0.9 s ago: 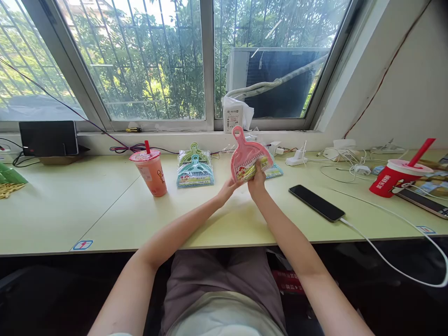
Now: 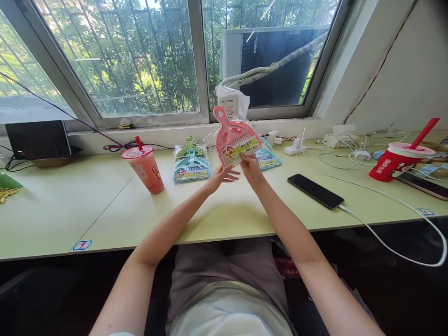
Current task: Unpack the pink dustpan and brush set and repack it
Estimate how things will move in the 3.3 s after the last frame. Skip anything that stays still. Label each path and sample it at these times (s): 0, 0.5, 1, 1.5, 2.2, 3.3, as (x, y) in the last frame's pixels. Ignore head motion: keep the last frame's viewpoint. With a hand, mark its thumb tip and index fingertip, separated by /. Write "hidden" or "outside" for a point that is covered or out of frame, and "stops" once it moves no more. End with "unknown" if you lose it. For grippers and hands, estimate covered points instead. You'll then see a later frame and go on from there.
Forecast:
packaged pink dustpan and brush set: (237, 142) (229, 148) (226, 153) (223, 157) (225, 153) (226, 151)
left hand: (233, 163)/(234, 164) (230, 165)/(222, 154) unknown
right hand: (240, 154)/(243, 144) (235, 158)/(237, 149) (237, 155)/(236, 145) (240, 153)/(242, 157) stops

